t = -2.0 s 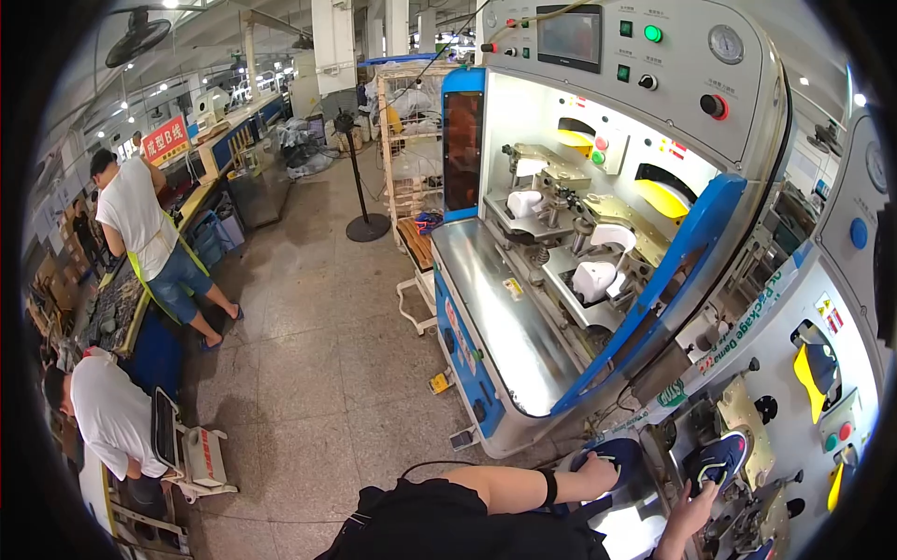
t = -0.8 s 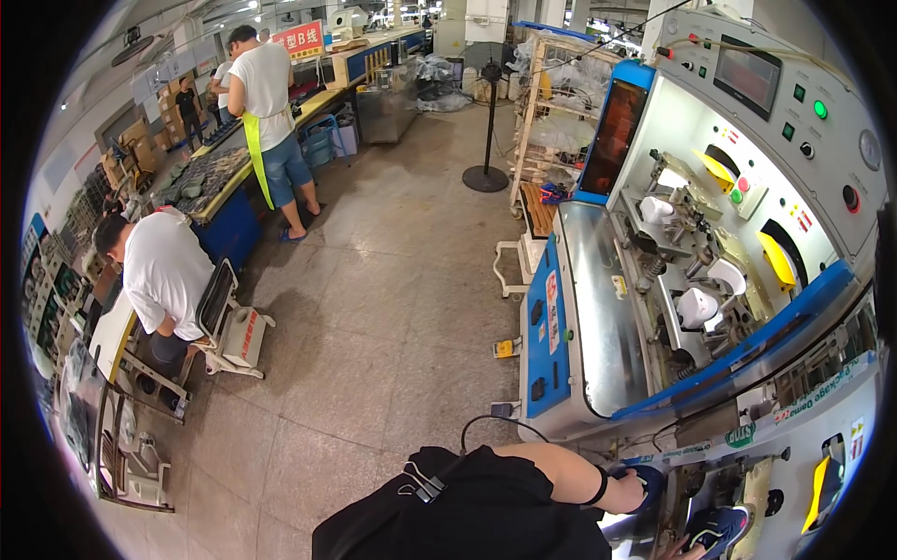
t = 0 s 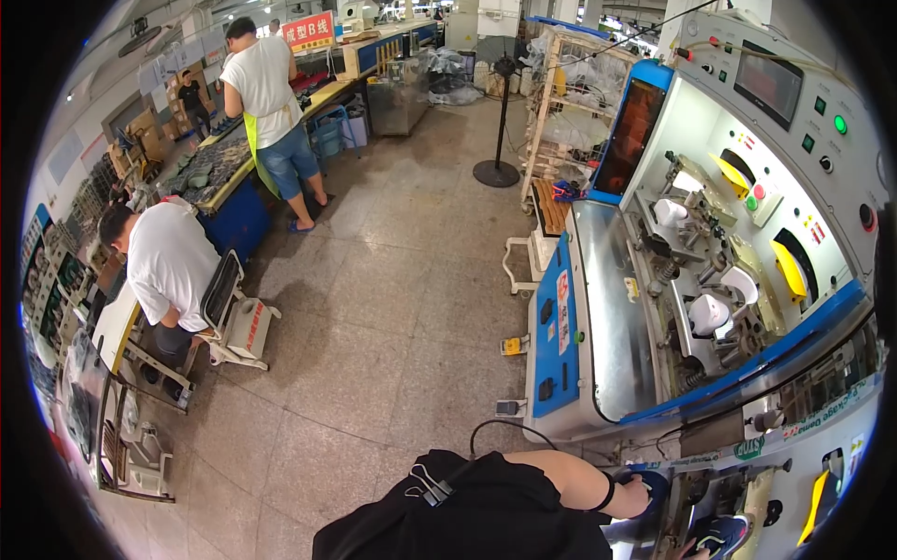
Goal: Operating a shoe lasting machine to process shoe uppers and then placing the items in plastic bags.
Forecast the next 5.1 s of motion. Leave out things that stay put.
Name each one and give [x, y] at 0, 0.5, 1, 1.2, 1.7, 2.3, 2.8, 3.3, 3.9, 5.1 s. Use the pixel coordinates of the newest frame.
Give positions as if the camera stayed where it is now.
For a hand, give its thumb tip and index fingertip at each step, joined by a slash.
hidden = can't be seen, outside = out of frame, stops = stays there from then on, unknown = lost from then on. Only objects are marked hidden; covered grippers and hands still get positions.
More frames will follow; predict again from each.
navy shoe upper with lime trim: [646, 493] [645, 494] [648, 492] [649, 491] [649, 490] [649, 489] [649, 490] [641, 498] [649, 495] [683, 502]
navy shoe upper with lime trim: [719, 536] [720, 537] [722, 535] [723, 535] [724, 534] [723, 535] [722, 535] [717, 522] [727, 539] outside
left hand: [627, 508]/[632, 502] [628, 508]/[631, 502] [621, 508]/[635, 500] [623, 509]/[633, 502] [622, 509]/[634, 501] [631, 508]/[633, 501] [624, 508]/[632, 503] [621, 509]/[622, 504] [611, 508]/[620, 496] outside/[658, 555]
right hand: [694, 536]/[701, 548] [697, 535]/[702, 548] [700, 532]/[702, 548] [703, 530]/[701, 549] [705, 531]/[699, 550] [707, 533]/[700, 548] [707, 533]/[698, 548] [699, 532]/[700, 541] [712, 542]/[713, 553] unknown

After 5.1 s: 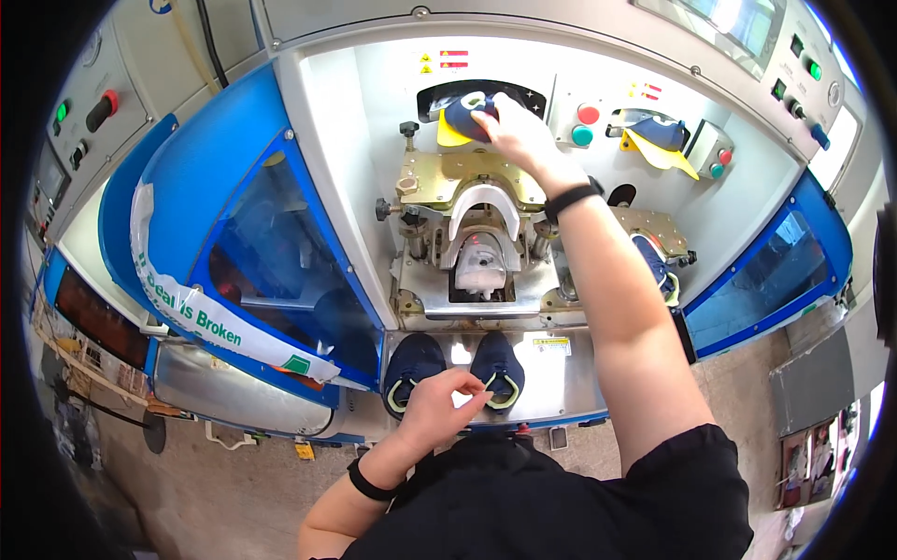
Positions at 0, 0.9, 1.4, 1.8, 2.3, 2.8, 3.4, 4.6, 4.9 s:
navy shoe upper with lime trim: [413, 368] [413, 368] [413, 368] [413, 368] [413, 368] [410, 375] [408, 374] [481, 104] [481, 104]
navy shoe upper with lime trim: [474, 116] [481, 270] [477, 268] [478, 270] [473, 271] [479, 277] stops
left hand: [483, 393]/[477, 387] [458, 297]/[476, 305] [459, 294]/[476, 305] [459, 303]/[472, 317] [439, 324]/[451, 329] [387, 392]/[391, 394] [370, 394]/[383, 398] [467, 372]/[466, 383] [501, 374]/[499, 385]
right hand: [475, 119]/[493, 113] [472, 314]/[491, 308] [473, 299]/[487, 267] [462, 299]/[484, 261] [466, 300]/[484, 261] [423, 418]/[421, 398] [439, 400]/[448, 370] [570, 219]/[567, 202] [651, 307]/[664, 297]

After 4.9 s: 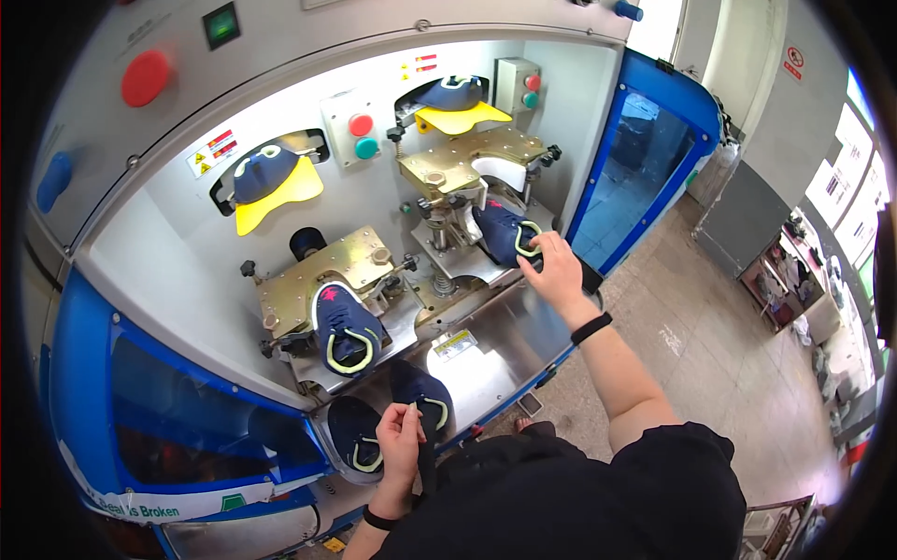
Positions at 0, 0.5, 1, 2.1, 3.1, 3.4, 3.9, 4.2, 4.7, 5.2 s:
navy shoe upper with lime trim: [451, 94] [451, 94] [451, 94] hidden [447, 95] [455, 110] [515, 244] [506, 231] [498, 225] [496, 226]
navy shoe upper with lime trim: [507, 235] [506, 225] [526, 213] [564, 313] [564, 298] stops
left hand: [414, 405]/[419, 414] [459, 372]/[462, 382] [467, 338]/[475, 348] [545, 296]/[552, 292] [482, 349]/[490, 349] [481, 354]/[491, 356] [513, 276]/[523, 276] [502, 260]/[514, 259] [494, 254]/[505, 258] [496, 253]/[506, 262]
right hand: [521, 264]/[529, 249] [519, 235]/[529, 230] [549, 218]/[557, 219] [588, 349]/[586, 340] [471, 92]/[470, 80] [470, 105]/[474, 104] [534, 274]/[542, 266] [528, 260]/[530, 242] [507, 249]/[498, 229] [498, 249]/[492, 221]

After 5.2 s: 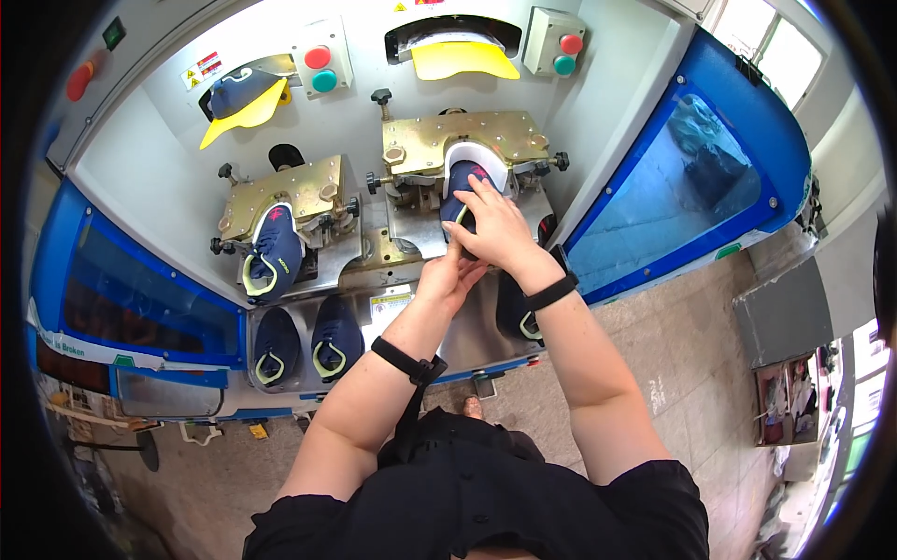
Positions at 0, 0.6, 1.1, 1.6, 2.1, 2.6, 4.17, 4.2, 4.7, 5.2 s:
navy shoe upper with lime trim: [336, 339] [336, 339] [336, 339] [362, 329] [354, 330] hidden [368, 329] stops
navy shoe upper with lime trim: [276, 347] [276, 347] [276, 347] [276, 347] [287, 342] [336, 332] [461, 36] stops
left hand: [454, 229]/[470, 242] [457, 239]/[471, 260] [355, 300]/[361, 300] [347, 346]/[346, 349] [284, 365]/[273, 366] [333, 346]/[345, 352] [316, 349]/[326, 352] [318, 348]/[328, 351] [317, 348]/[329, 353] [344, 344]/[356, 347]
right hand: [453, 226]/[464, 192] [454, 229]/[464, 192] [461, 227]/[468, 194] [381, 375]/[368, 363] [368, 373]/[363, 364] [352, 372]/[346, 347] [577, 87]/[573, 68] [587, 84]/[582, 64] [797, 174]/[821, 163] [779, 216]/[813, 167]

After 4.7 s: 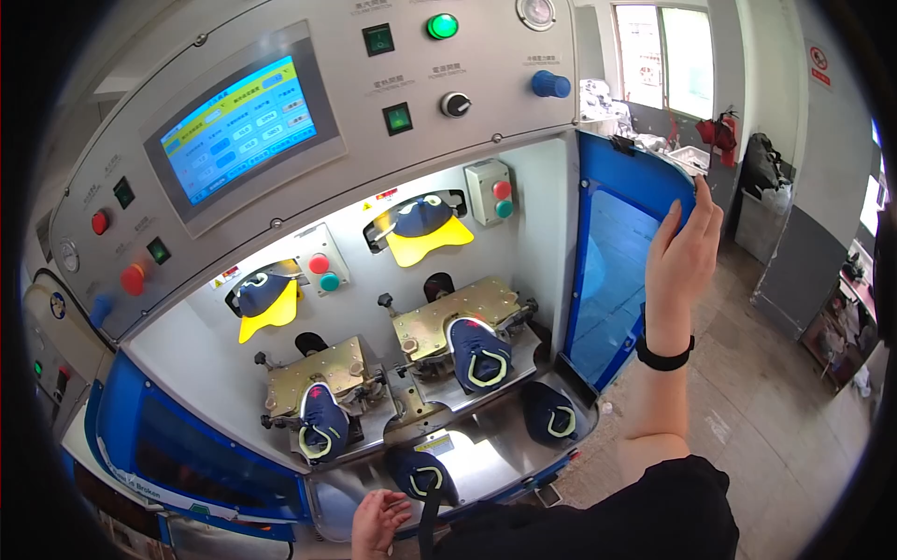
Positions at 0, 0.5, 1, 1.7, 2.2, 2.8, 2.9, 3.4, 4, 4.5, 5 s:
left hand: [378, 492]/[389, 494] [401, 485]/[411, 485] [400, 486]/[410, 487] [422, 488]/[429, 497] [410, 484]/[419, 493] [341, 451]/[326, 447] [351, 455]/[330, 448] [353, 455]/[335, 449] [347, 438]/[331, 439] [345, 460]/[332, 453] [322, 509]/[319, 507]
right hand: [689, 201]/[703, 175] [700, 238]/[704, 179] [703, 234]/[707, 177] [705, 231]/[708, 180] [705, 228]/[707, 178] [704, 234]/[706, 179] [704, 236]/[707, 178] [704, 234]/[707, 177] [705, 231]/[708, 177] [417, 420]/[393, 393] [334, 463]/[332, 456]

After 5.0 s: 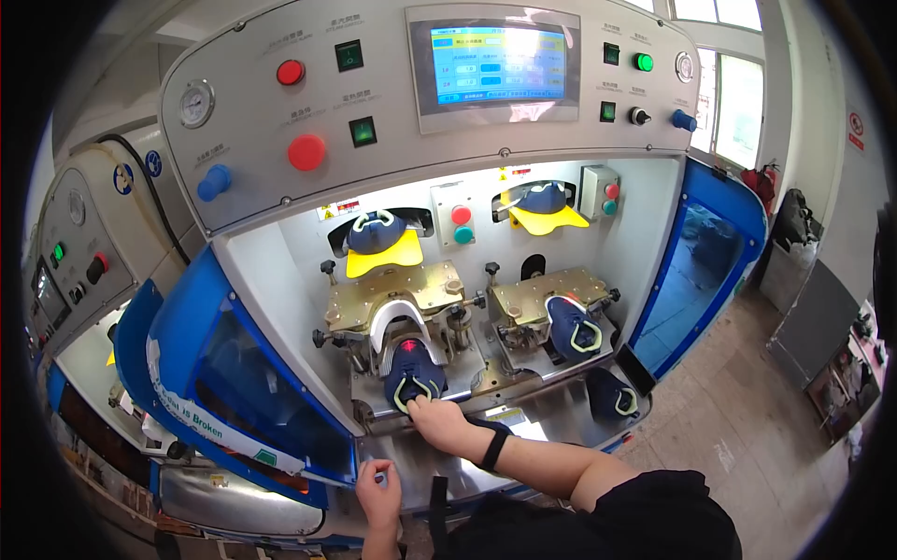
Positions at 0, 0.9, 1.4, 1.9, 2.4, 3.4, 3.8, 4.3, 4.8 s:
navy shoe upper with lime trim: [376, 231] [376, 231] [376, 231] [376, 231] [376, 231] [372, 232] [379, 249] [420, 382] [411, 368]
navy shoe upper with lime trim: [490, 437] [490, 437] [490, 437] [490, 437] [489, 433] [395, 461] [367, 452] stops
navy shoe upper with lime trim: [413, 375] [449, 426] [515, 434] [633, 396] [613, 389] hidden hidden [563, 402] [563, 402]
left hand: [393, 469]/[390, 466] [401, 416]/[425, 402] [468, 423]/[477, 415] [521, 420]/[529, 421] [494, 464]/[491, 456] [427, 486]/[417, 471] [431, 454]/[433, 453] [417, 423]/[429, 417] [403, 397]/[416, 393]
right hand: [416, 420]/[415, 412] [502, 483]/[484, 470] [548, 479]/[544, 466] [636, 431]/[644, 422] [611, 417]/[616, 407] [387, 245]/[385, 231] [376, 254]/[388, 240] [429, 428]/[433, 419] [402, 398]/[396, 371]

